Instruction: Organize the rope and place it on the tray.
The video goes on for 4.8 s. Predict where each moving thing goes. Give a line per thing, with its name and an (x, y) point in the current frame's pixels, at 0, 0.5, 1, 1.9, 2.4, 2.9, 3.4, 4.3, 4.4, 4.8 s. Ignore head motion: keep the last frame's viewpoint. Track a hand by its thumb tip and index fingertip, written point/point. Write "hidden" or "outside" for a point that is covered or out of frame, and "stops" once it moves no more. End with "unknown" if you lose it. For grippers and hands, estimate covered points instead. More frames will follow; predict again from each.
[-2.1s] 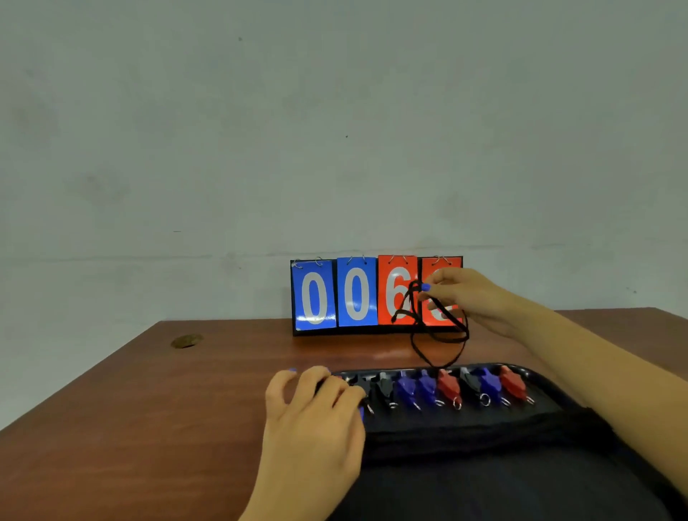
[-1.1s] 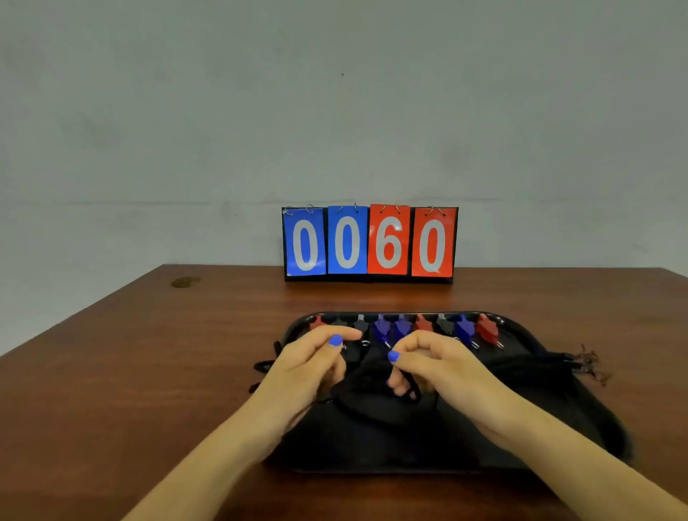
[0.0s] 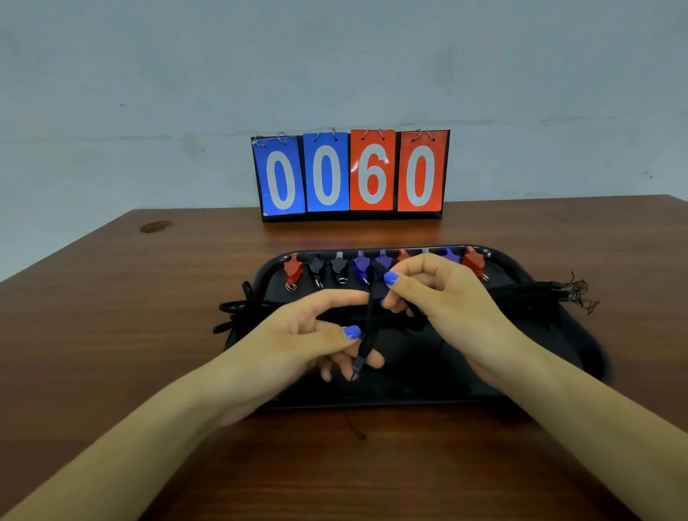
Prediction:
single black lanyard cord: (372, 320) (360, 319) (337, 330) (366, 316) (377, 309) (407, 244) (411, 236) (407, 235) (408, 234) (414, 242)
left hand: (366, 330)/(377, 295) (346, 318)/(361, 279) (346, 312)/(360, 304) (376, 342)/(366, 316) (371, 339)/(385, 315) (291, 246)/(282, 294) (243, 241)/(256, 244) (244, 247)/(246, 217) (251, 246)/(244, 217) (265, 259)/(256, 240)
right hand: (386, 273)/(381, 279) (392, 282)/(388, 253) (344, 338)/(330, 321) (359, 286)/(354, 288) (413, 245)/(394, 248) (517, 197)/(514, 199) (568, 203)/(569, 195) (577, 216)/(579, 208) stops

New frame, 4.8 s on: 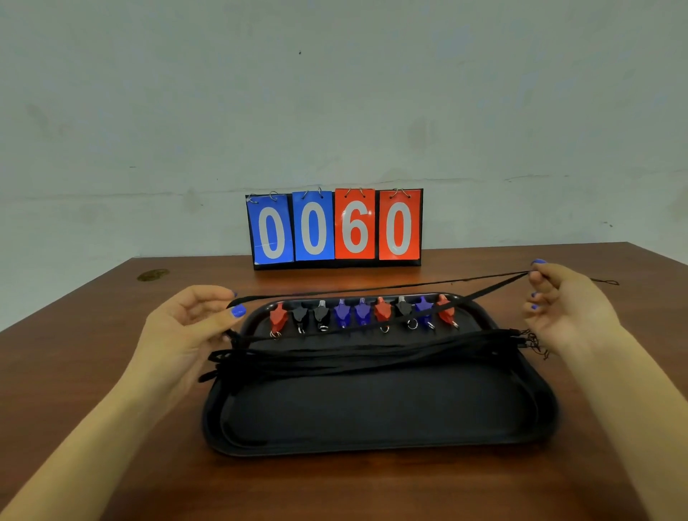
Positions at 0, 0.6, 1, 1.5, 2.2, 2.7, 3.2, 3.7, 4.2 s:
single black lanyard cord: (382, 295) (378, 306) (373, 348) (374, 351) hidden hidden hidden hidden hidden
bundle of black lanyard cords: (371, 359) (371, 359) (371, 359) (371, 359) (353, 361) (351, 367) (352, 355) (362, 318) (360, 327)
left hand: (248, 313)/(240, 296) (236, 312)/(235, 315) (241, 334)/(241, 343) (235, 345)/(232, 347) (318, 365)/(328, 331) (292, 400)/(314, 373) (316, 360)/(333, 344) (348, 370)/(364, 335) (366, 354)/(395, 354)
right hand: (528, 268)/(527, 261) (520, 274)/(512, 274) (506, 319)/(511, 329) (510, 322)/(513, 326) (376, 362)/(364, 324) (373, 364)/(366, 346) (347, 360)/(347, 361) (346, 336)/(364, 335) (357, 282)/(390, 304)

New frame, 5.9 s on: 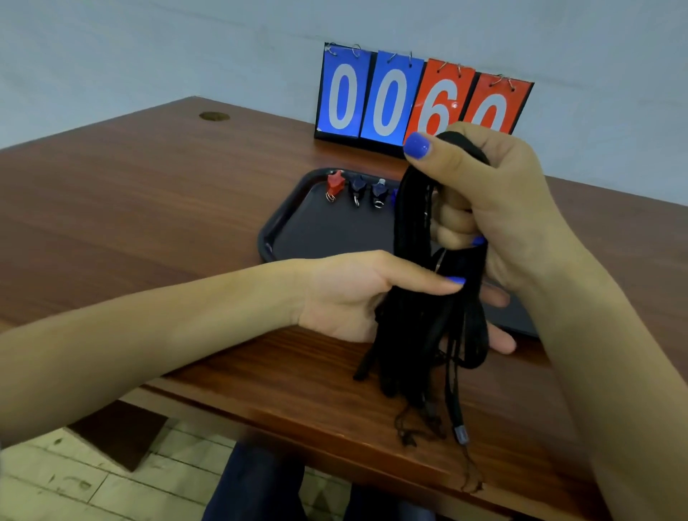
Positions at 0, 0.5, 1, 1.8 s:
bundle of black lanyard cords: (421, 279) (427, 281) (449, 199) (419, 240)
right hand: (405, 140)/(467, 171) (447, 147)/(487, 174) (535, 123)/(495, 156) (462, 261)/(475, 257)

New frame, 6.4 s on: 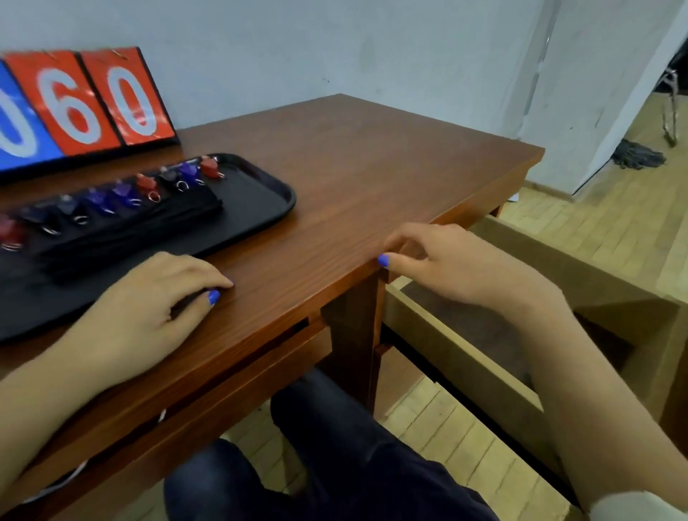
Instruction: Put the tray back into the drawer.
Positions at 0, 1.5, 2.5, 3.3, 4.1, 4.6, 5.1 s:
black plastic tray: (129, 247) (225, 211) (259, 227) (588, 251) (670, 330) (621, 316) (563, 304)
left hand: (217, 297)/(236, 283) (138, 244)/(138, 248) (129, 224)/(109, 238) (448, 203)/(434, 209) (531, 280)/(516, 289) (513, 294)/(498, 304) (481, 291)/(470, 296)
right hand: (376, 253)/(378, 246) (136, 300)/(128, 284) (304, 164)/(308, 179) (633, 180)/(626, 189) outside (655, 268)/(648, 273) (583, 244)/(580, 251)

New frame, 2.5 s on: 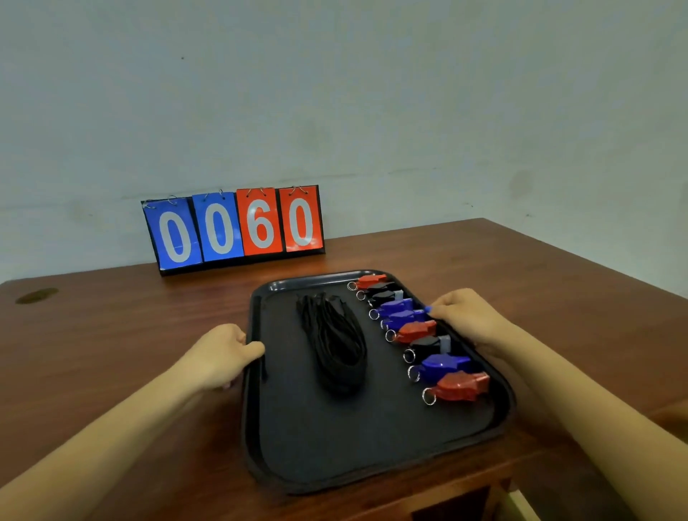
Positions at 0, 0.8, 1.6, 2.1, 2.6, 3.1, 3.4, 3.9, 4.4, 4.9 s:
black plastic tray: (368, 371) outside outside outside outside outside outside outside outside outside
left hand: (262, 343)/(243, 356) (626, 445)/(601, 448) outside outside outside outside outside outside outside outside
right hand: (429, 311)/(430, 327) outside outside outside outside outside outside outside outside outside

